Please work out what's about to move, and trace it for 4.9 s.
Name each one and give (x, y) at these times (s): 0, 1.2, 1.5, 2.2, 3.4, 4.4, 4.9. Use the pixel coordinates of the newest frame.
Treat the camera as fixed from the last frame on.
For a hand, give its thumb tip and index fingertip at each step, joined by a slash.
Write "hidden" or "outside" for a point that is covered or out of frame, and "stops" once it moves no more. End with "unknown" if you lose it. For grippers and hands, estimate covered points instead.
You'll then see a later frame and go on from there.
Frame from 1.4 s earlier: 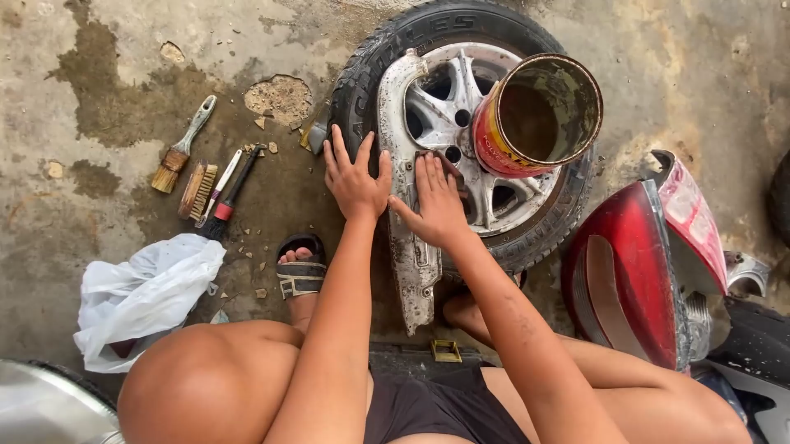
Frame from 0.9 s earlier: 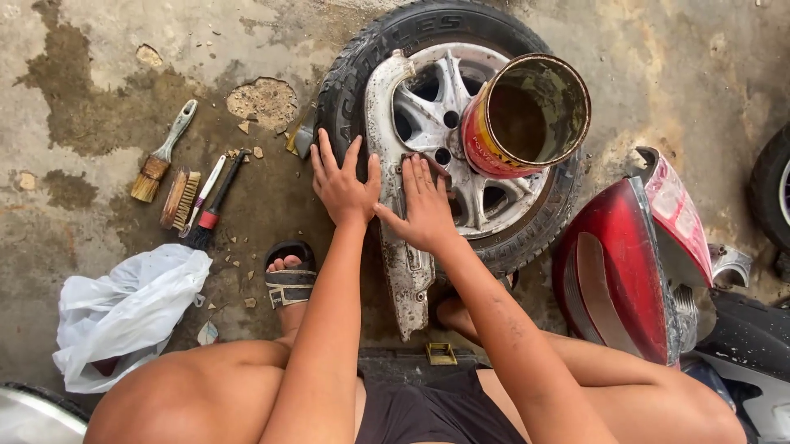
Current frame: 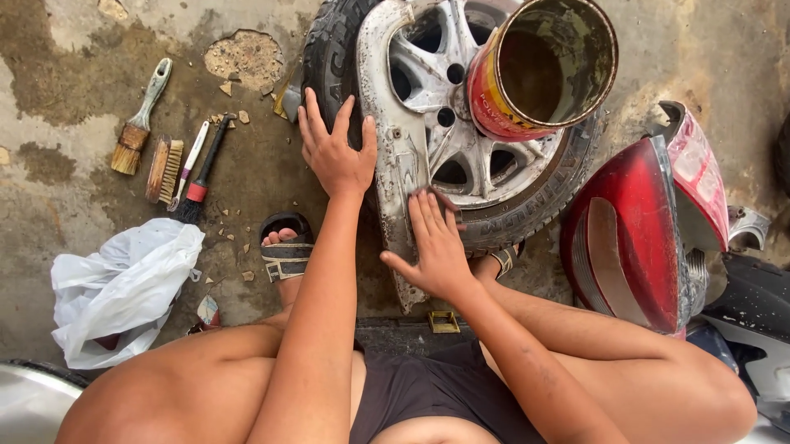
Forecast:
worn silver metal chain guard: (397, 150) (392, 150) (392, 151) (390, 152) (394, 167) stops
dark reddish-brown sandpaper: (436, 203) (418, 151) (423, 146) (417, 158) (423, 144) (421, 148) (415, 158)
left hand: (367, 118)/(352, 98) (340, 111)/(352, 89) (345, 117)/(353, 92) (348, 115)/(352, 91) (362, 128)/(354, 100) (371, 138)/(353, 102) (370, 140)/(353, 105)
right hand: (378, 257)/(411, 199) (397, 190)/(412, 145) (404, 169)/(415, 141) (385, 193)/(394, 146) (387, 154)/(414, 130) (375, 174)/(396, 141) (361, 190)/(384, 153)

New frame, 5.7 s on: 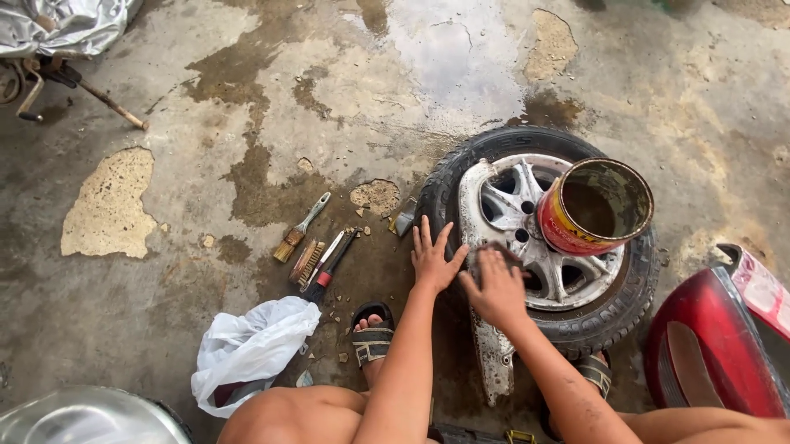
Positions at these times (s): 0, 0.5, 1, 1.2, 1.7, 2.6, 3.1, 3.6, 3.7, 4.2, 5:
worn silver metal chain guard: (478, 271) (477, 271) (478, 263) (478, 257) (480, 255) (484, 262) (480, 259) (478, 253) stops
dark reddish-brown sandpaper: (499, 257) (498, 259) (494, 261) (498, 263) (502, 264) (520, 255) (510, 252) (505, 253) (508, 248) (512, 256) (509, 240)
left hand: (468, 246)/(452, 224) (461, 240)/(451, 223) (462, 244)/(455, 227) (464, 245)/(456, 228) (465, 244)/(456, 229) (457, 244)/(457, 230) (454, 229)/(455, 234) (454, 225)/(451, 230) (454, 228)/(450, 233) (456, 222)/(452, 229) (458, 224)/(451, 230)
right hand: (458, 275)/(479, 253) (457, 274)/(476, 254) (456, 282)/(475, 259) (457, 285)/(477, 260) (460, 285)/(478, 258) (482, 267)/(501, 246) (479, 266)/(493, 246) (474, 274)/(488, 250) (476, 264)/(489, 241) (481, 280)/(491, 254) (479, 262)/(490, 237)

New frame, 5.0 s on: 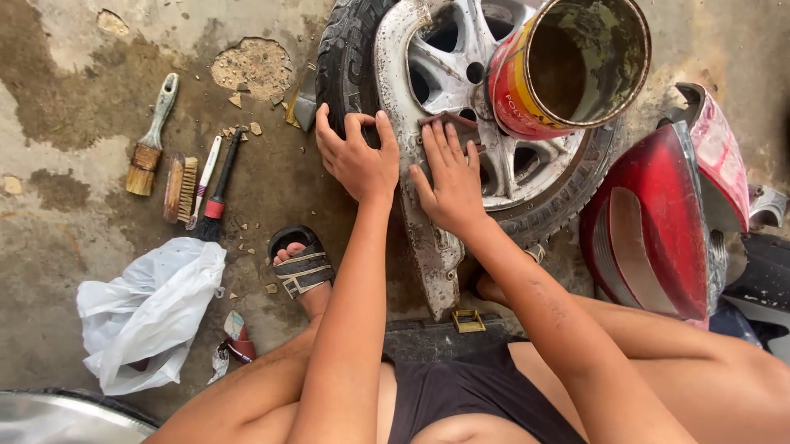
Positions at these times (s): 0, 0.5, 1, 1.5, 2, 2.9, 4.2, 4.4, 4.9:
worn silver metal chain guard: (411, 154) (426, 162) (428, 175) (425, 174) (425, 173) (420, 162) (427, 163) stops
dark reddish-brown sandpaper: (449, 130) (458, 230) (453, 250) (468, 214) (454, 222) (440, 164) (442, 198) (437, 181) (444, 203)
left hand: (378, 116)/(369, 126) (391, 126)/(378, 122) (406, 150)/(375, 117) (401, 146)/(370, 113) stops
right hand: (412, 167)/(423, 128) (420, 264)/(431, 225) (441, 274)/(438, 254) (466, 228)/(470, 222) (434, 266)/(441, 217) (402, 217)/(433, 158) (405, 252)/(435, 184) (400, 240)/(431, 171) (406, 254)/(435, 190)

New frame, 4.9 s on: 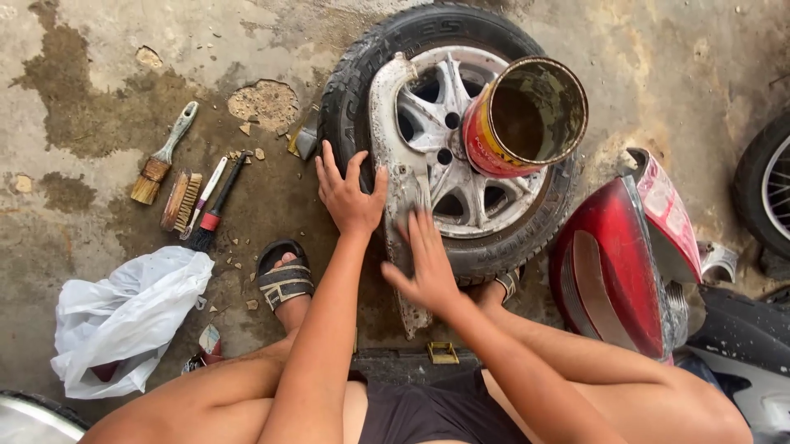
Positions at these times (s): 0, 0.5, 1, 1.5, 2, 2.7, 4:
dark reddish-brown sandpaper: (415, 224) (417, 216) (419, 212) (420, 233) (422, 235) (418, 221) (408, 263)
left hand: (381, 168)/(365, 153) (380, 167)/(365, 153) (383, 169)/(367, 155) (381, 168)/(366, 152) (381, 165)/(367, 149) (382, 166)/(367, 150) (380, 162)/(366, 135)
right hand: (378, 269)/(408, 213) (384, 258)/(413, 207) (385, 249)/(415, 203) (394, 267)/(417, 223) (394, 272)/(417, 226) (386, 265)/(413, 212) (387, 310)/(398, 259)

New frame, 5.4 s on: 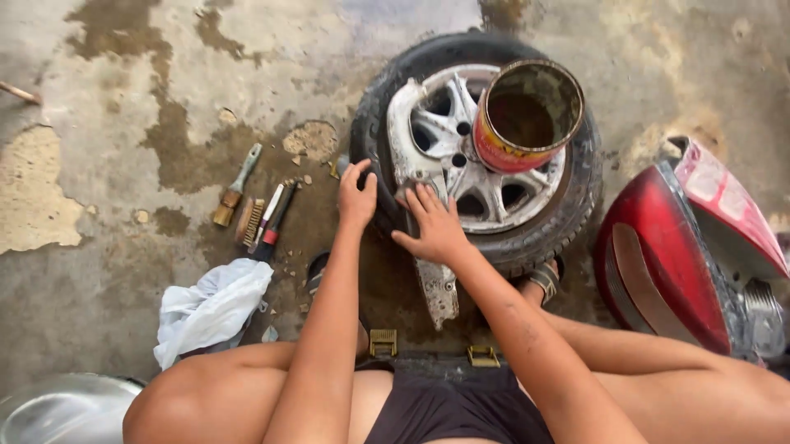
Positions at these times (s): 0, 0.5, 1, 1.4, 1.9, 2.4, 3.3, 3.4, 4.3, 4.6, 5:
dark reddish-brown sandpaper: (418, 195) (412, 179) (411, 189) (406, 187) (404, 182) (408, 195) (398, 177) (400, 191) (397, 194) (401, 197) (394, 176)
left hand: (371, 173)/(370, 159) (401, 194)/(402, 179) (450, 201)/(428, 202) (445, 204)/(410, 183) (444, 207)/(413, 183) (452, 227)/(421, 194) (451, 207)/(414, 174) (457, 223)/(414, 188) (452, 235)/(410, 195) (451, 231)/(410, 195) (442, 210)/(407, 178)
right hand: (390, 239)/(407, 193) (392, 226)/(404, 181) (398, 252)/(407, 200) (410, 275)/(413, 232) (452, 214)/(455, 218) (506, 110)/(516, 123) (408, 136)/(414, 159) (420, 125)/(415, 146) (431, 135)/(419, 146) stops

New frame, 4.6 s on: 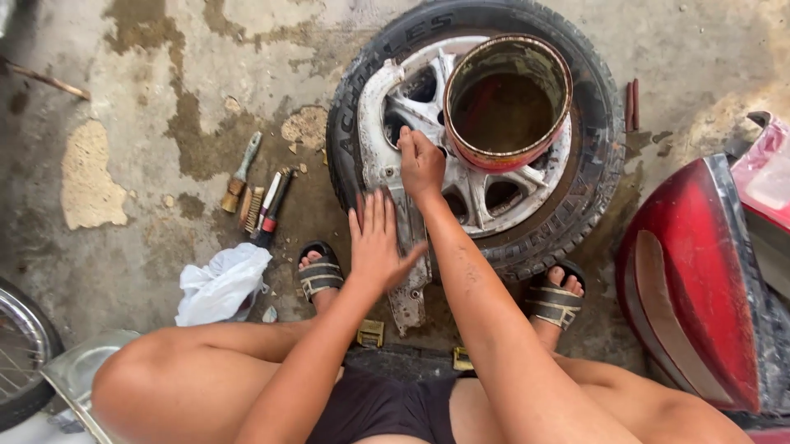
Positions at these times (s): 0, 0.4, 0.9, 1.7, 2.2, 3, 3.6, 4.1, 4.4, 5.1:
dark reddish-brown sandpaper: (374, 201) (367, 179) (369, 163) (365, 130) (367, 128) (367, 104) (377, 74) (376, 71) (371, 75) (368, 167)
left hand: (426, 241)/(388, 198) (417, 218)/(385, 179) (409, 200)/(385, 164) (412, 160)/(385, 128) (409, 158)/(386, 127) (405, 144)/(388, 100) (413, 105)/(398, 71) (415, 100)/(395, 66) (416, 108)/(387, 73) (408, 199)/(386, 165)
right hand: (405, 128)/(399, 148) (399, 130)/(400, 149) (405, 131)/(404, 149) (398, 130)/(406, 147) (399, 135)/(409, 146) (393, 140)/(405, 154) (386, 147)/(404, 152) (385, 145)/(402, 150) (385, 144)/(402, 154) (416, 129)/(401, 147)

